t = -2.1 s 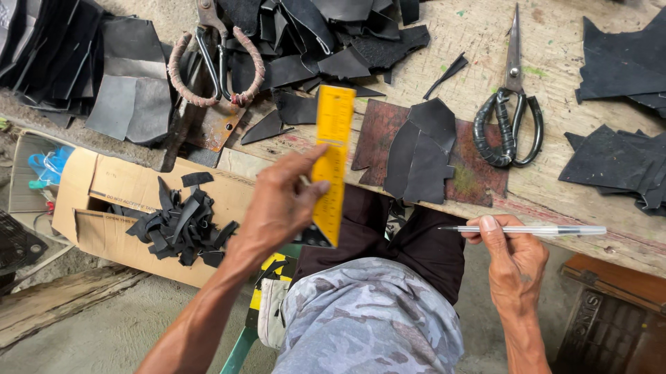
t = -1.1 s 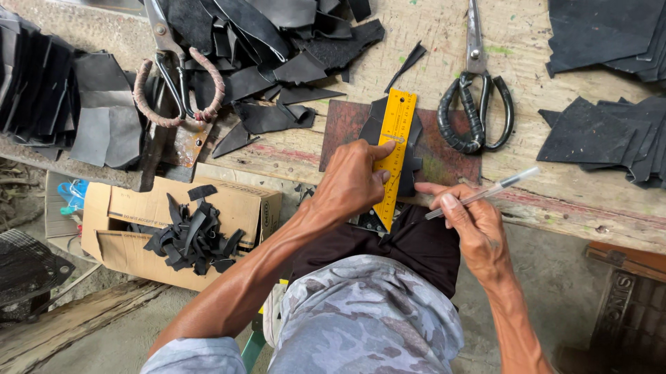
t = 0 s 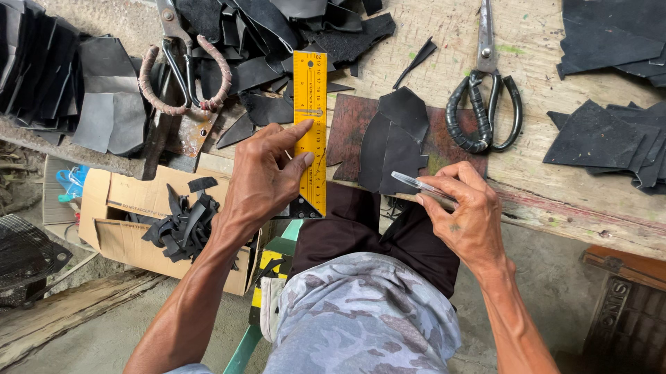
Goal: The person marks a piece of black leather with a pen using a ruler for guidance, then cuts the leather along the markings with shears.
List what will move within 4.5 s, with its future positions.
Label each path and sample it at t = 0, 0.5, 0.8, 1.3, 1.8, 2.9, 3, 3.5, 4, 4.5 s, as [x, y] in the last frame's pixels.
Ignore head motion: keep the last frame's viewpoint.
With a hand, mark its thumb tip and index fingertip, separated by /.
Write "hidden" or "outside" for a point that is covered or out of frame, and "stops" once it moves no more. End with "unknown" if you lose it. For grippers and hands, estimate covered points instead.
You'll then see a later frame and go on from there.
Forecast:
yellow try-square ruler: [310, 133] [363, 166] [396, 170] stops
clear white pen: [424, 187] [429, 185] [428, 179] [461, 163] [504, 152] [508, 173] [507, 174] [510, 173] [475, 148] [465, 146]
left hand: [308, 156]/[309, 121] [356, 186]/[360, 153] [389, 183]/[391, 151] [393, 182]/[397, 148] [396, 182]/[399, 149] [398, 182]/[401, 150] stops
right hand: [419, 198]/[421, 178] [427, 195]/[422, 182] [434, 195]/[419, 186] [444, 184]/[439, 173] [495, 148]/[460, 147] [471, 155]/[457, 152] [471, 155]/[457, 152] [472, 153]/[459, 148] [446, 130]/[444, 125] [435, 129]/[435, 124]

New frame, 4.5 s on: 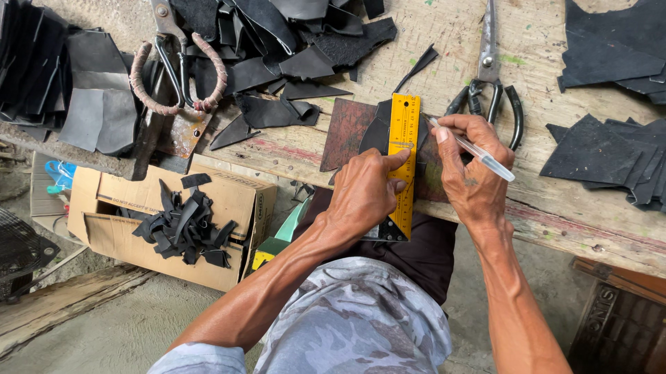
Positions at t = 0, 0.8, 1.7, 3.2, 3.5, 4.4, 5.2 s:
yellow try-square ruler: [402, 165] [398, 167] [397, 166] [397, 164] [397, 163] [265, 122] [214, 158]
clear white pen: [470, 148] [469, 165] [471, 187] [473, 215] [467, 240] [518, 165] [442, 227]
black leather piece: [386, 145] [386, 145] [386, 145] [386, 145] [386, 145] [386, 145] [394, 159]
black-handled shears: [487, 84] [487, 84] [487, 84] [487, 84] [487, 84] [487, 84] [541, 44]
left hand: [400, 184]/[407, 152] [399, 188]/[404, 154] [399, 189]/[404, 155] [398, 188]/[405, 153] [397, 190]/[405, 153] [275, 144]/[264, 137] [376, 175]/[366, 152]
right hand: [440, 129]/[441, 123] [437, 148]/[439, 143] [443, 166]/[440, 162] [440, 195]/[439, 191] [437, 215]/[437, 212] [513, 164]/[533, 172] [523, 149]/[545, 101]

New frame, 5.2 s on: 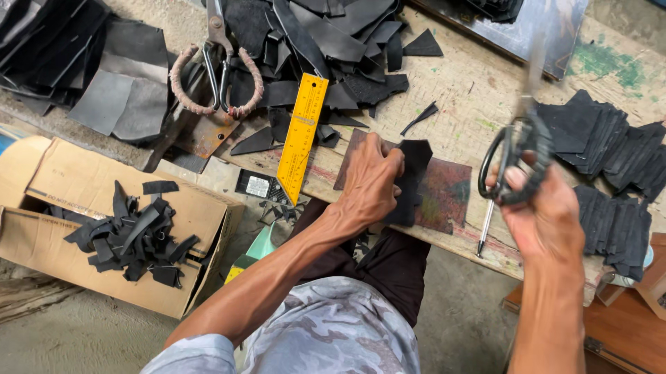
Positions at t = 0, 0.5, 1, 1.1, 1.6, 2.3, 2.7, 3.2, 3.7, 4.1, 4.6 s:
black leather piece: [408, 182] [408, 177] [401, 169] [403, 168] [405, 167] [408, 164] [409, 162] [409, 160] [406, 159] [398, 162] [402, 175]
black-handled shears: [521, 127] [482, 269] [426, 282] [425, 275] [423, 268] [426, 264] [428, 264] [428, 265] [427, 267] [420, 269] [421, 269]
left hand: [394, 190]/[393, 171] [413, 197]/[417, 157] [410, 190]/[411, 151] [412, 191]/[415, 151] [417, 190]/[419, 147] [421, 186]/[423, 143] [423, 182]/[423, 140] [420, 181]/[420, 142] [420, 180]/[421, 141] [409, 171]/[411, 137] [415, 180]/[416, 143]
right hand: [515, 178]/[522, 156] [440, 299]/[457, 301] [397, 304]/[405, 291] [394, 295]/[404, 286] [393, 283]/[401, 279] [391, 285]/[402, 282] [402, 286]/[408, 287] [408, 288]/[408, 293] [404, 283]/[406, 301] [395, 286]/[403, 302] [393, 281]/[401, 296]

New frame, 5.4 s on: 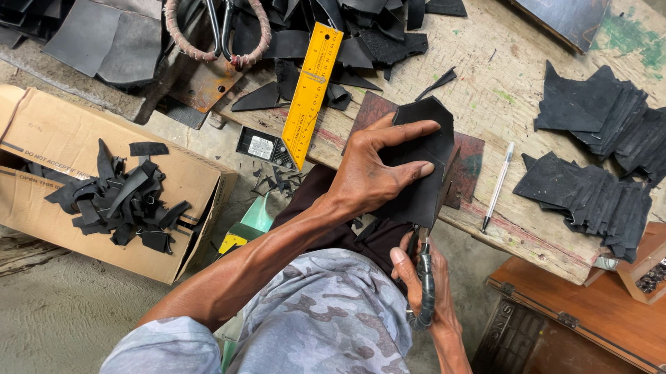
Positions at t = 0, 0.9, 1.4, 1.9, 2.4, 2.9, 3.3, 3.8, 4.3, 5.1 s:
black leather piece: [415, 163] [412, 166] [410, 168] [403, 180] [408, 198] [407, 197] [407, 197] [402, 200] [398, 209] [425, 134]
black-handled shears: [426, 239] [423, 241] [421, 244] [419, 252] [427, 249] [427, 250] [427, 250] [421, 251] [423, 247] [479, 212]
left hand: [429, 171]/[436, 125] [429, 159]/[431, 127] [426, 155]/[425, 132] [422, 157]/[433, 123] [430, 179]/[440, 144] [429, 179]/[440, 144] [429, 179]/[438, 144] [424, 183]/[432, 152] [421, 189]/[422, 165] [416, 184]/[408, 143]
right hand: [394, 250]/[400, 257] [402, 257]/[400, 265] [401, 256]/[400, 269] [394, 261]/[394, 275] [398, 257]/[400, 262] [402, 262]/[403, 275] [404, 259]/[406, 273] [390, 255]/[395, 268] [397, 256]/[393, 268] [444, 218]/[428, 215]

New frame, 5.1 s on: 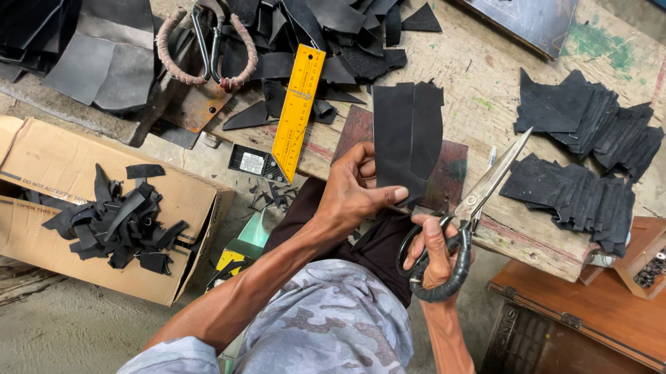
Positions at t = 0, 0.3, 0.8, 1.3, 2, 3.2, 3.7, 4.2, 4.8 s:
black leather piece: [408, 143] [412, 150] [397, 156] [393, 139] [398, 141] [399, 145] stops
black-handled shears: [465, 215] [472, 202] [458, 217] [409, 250] [412, 240] [413, 243] stops
left hand: [403, 191]/[394, 152] [407, 201]/[387, 126] [408, 180]/[407, 150] [408, 174]/[403, 123] [410, 178]/[407, 127] [410, 176]/[406, 128] [411, 175]/[408, 128] stops
right hand: [433, 222]/[418, 220] [423, 209]/[424, 209] [414, 230]/[416, 229] [377, 273]/[383, 258] [377, 259]/[387, 249] [392, 260]/[390, 264] [382, 261]/[387, 262] [384, 257]/[391, 267] [370, 270]/[381, 263]

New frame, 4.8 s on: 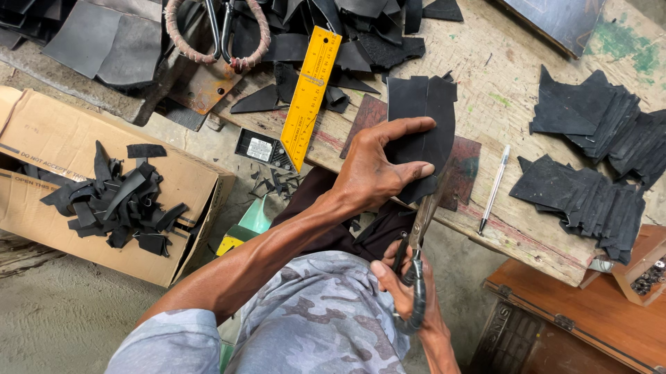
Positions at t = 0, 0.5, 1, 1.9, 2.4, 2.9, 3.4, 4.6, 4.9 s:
right hand: [375, 263]/[387, 257] [389, 255]/[394, 264] [367, 264]/[379, 268] [383, 261]/[397, 270] [380, 263]/[396, 270] [379, 263]/[399, 271] [378, 262]/[397, 268] [396, 266]/[396, 268] [396, 266]/[396, 268]

